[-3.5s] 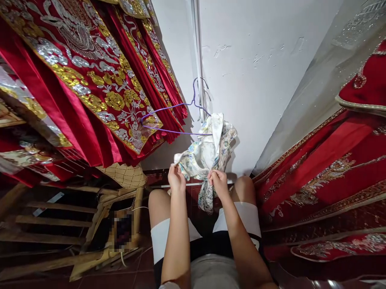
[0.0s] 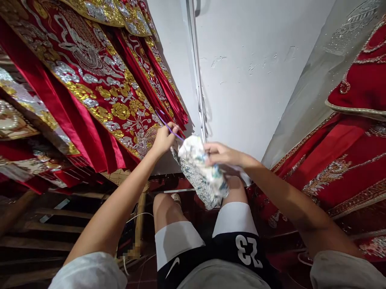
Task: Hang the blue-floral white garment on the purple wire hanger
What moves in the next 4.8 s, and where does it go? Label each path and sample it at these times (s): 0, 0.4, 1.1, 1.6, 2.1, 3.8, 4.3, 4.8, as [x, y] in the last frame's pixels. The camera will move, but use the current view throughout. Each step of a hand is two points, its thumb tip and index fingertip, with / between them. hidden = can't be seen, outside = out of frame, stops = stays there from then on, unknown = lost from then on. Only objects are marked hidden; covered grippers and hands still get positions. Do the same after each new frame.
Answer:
blue-floral white garment: [202, 170] [199, 213] [200, 161] [200, 162] [200, 166] [203, 154] [212, 187] [213, 178]
purple wire hanger: [174, 132] [188, 162] [207, 112] [199, 126] stops
left hand: [177, 126]/[176, 129] [205, 153]/[202, 151] [181, 160]/[185, 158] [190, 179]/[189, 177] [188, 181]/[183, 178] [158, 143]/[163, 145] [198, 168]/[201, 168] [204, 179]/[206, 180]
right hand: [200, 160]/[202, 161] [199, 172]/[191, 145] [221, 128]/[230, 108] [212, 171]/[211, 173] [206, 176]/[209, 185] [209, 165]/[210, 172] [217, 183]/[218, 178] [213, 142]/[210, 140]

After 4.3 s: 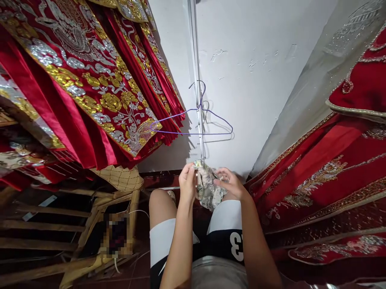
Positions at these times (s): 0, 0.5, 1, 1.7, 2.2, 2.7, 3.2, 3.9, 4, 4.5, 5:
blue-floral white garment: [208, 186] [210, 176] [203, 165] [210, 163] [212, 161] [225, 159] [166, 195] [204, 155] [205, 155] [200, 156] [196, 158]
purple wire hanger: [198, 120] [198, 120] [198, 120] [207, 119] [201, 115] [218, 102] [201, 130] [199, 107] [200, 113] [195, 119] [188, 119]
left hand: [194, 167]/[197, 166] [200, 177]/[202, 179] [166, 157]/[167, 161] [173, 128]/[179, 123] [196, 106]/[194, 112] [216, 93]/[212, 102] [188, 111]/[188, 120] [172, 106]/[168, 100] [172, 116]/[167, 114] [172, 123]/[176, 125] [181, 121]/[185, 121]
right hand: [213, 182]/[214, 177] [210, 140]/[208, 138] [225, 138]/[227, 141] [239, 139]/[247, 124] [230, 131]/[224, 132] [230, 112]/[218, 121] [209, 140]/[209, 134] [226, 111]/[233, 116] [230, 116]/[234, 122] [221, 121]/[224, 118] [195, 140]/[196, 145]

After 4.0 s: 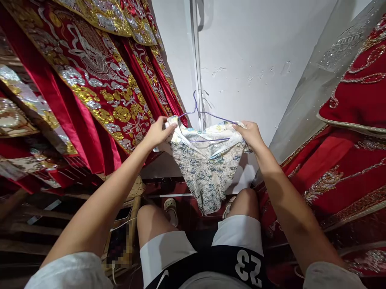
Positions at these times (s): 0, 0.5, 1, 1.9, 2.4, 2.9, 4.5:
blue-floral white garment: [206, 162] [202, 163] [198, 165] [202, 158] [202, 159] [200, 162] [210, 180]
purple wire hanger: [200, 124] [196, 129] [190, 130] stops
left hand: [176, 126]/[171, 124] [176, 132]/[179, 134] [184, 130]/[188, 130] [204, 179]/[202, 175] [206, 184]/[206, 189] [203, 188]/[203, 195] [201, 180]/[204, 181]
right hand: [230, 126]/[235, 131] [222, 130]/[225, 127] [197, 148]/[197, 153] [203, 172]/[204, 180] [205, 181]/[208, 190] [199, 132]/[200, 137] [206, 179]/[200, 176]

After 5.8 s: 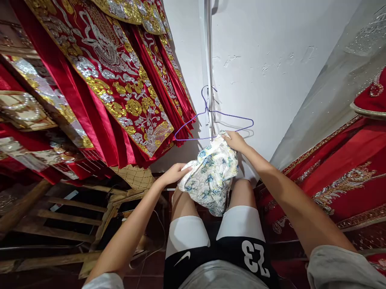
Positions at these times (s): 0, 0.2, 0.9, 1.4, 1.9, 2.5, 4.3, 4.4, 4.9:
blue-floral white garment: [211, 173] [212, 174] [214, 158] [220, 157] [217, 169] [185, 206] [205, 156] [205, 158] [210, 166]
purple wire hanger: [209, 123] [209, 123] [209, 119] [208, 118] [193, 126] [188, 165] [206, 120] [206, 121] [212, 123]
left hand: [193, 169]/[189, 175] [182, 166]/[178, 172] [179, 128]/[184, 125] [183, 123]/[185, 120] [193, 125]/[192, 129] [202, 132]/[199, 158] [184, 138]/[183, 135] [186, 147]/[186, 144] [205, 179]/[203, 172]
right hand: [222, 136]/[222, 140] [226, 138]/[229, 142] [247, 133]/[248, 124] unknown

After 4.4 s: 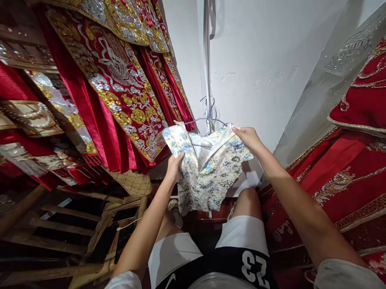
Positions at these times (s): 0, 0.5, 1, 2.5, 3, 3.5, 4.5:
blue-floral white garment: [204, 165] [208, 172] [203, 169] [210, 164] [214, 158] [222, 188] [201, 176]
left hand: [186, 153]/[185, 151] [203, 185]/[201, 179] [203, 191]/[201, 184] [206, 131]/[207, 132] [178, 159]/[179, 162] [223, 164]/[224, 167] [179, 167]/[173, 168]
right hand: [230, 129]/[237, 138] [220, 158]/[217, 152] [208, 183]/[211, 193] [212, 142]/[212, 149] [216, 174]/[216, 182] [226, 158]/[214, 168] [225, 150]/[218, 150]

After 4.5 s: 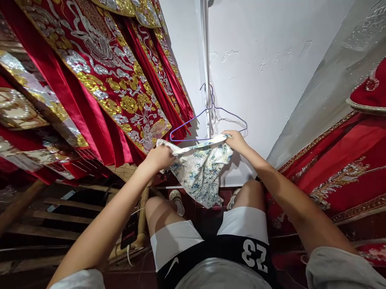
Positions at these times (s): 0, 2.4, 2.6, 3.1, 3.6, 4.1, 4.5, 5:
blue-floral white garment: [200, 167] [240, 171] [219, 200] [164, 192] [206, 157] [207, 150] [211, 154] [208, 150]
purple wire hanger: [209, 121] [218, 122] [202, 151] [179, 145] [198, 113] [204, 107] [204, 120] [205, 119]
left hand: [177, 159]/[171, 160] [219, 117]/[213, 125] [205, 140]/[198, 150] [185, 122]/[186, 127] [168, 127]/[165, 116] [187, 135]/[174, 123] [191, 136]/[183, 130] [202, 150]/[205, 149]
right hand: [225, 140]/[218, 140] [240, 145]/[235, 149] [214, 170]/[210, 169] [209, 149]/[202, 131] [227, 118]/[221, 102] [235, 122]/[229, 99] [232, 140]/[224, 114] [215, 149]/[214, 140]

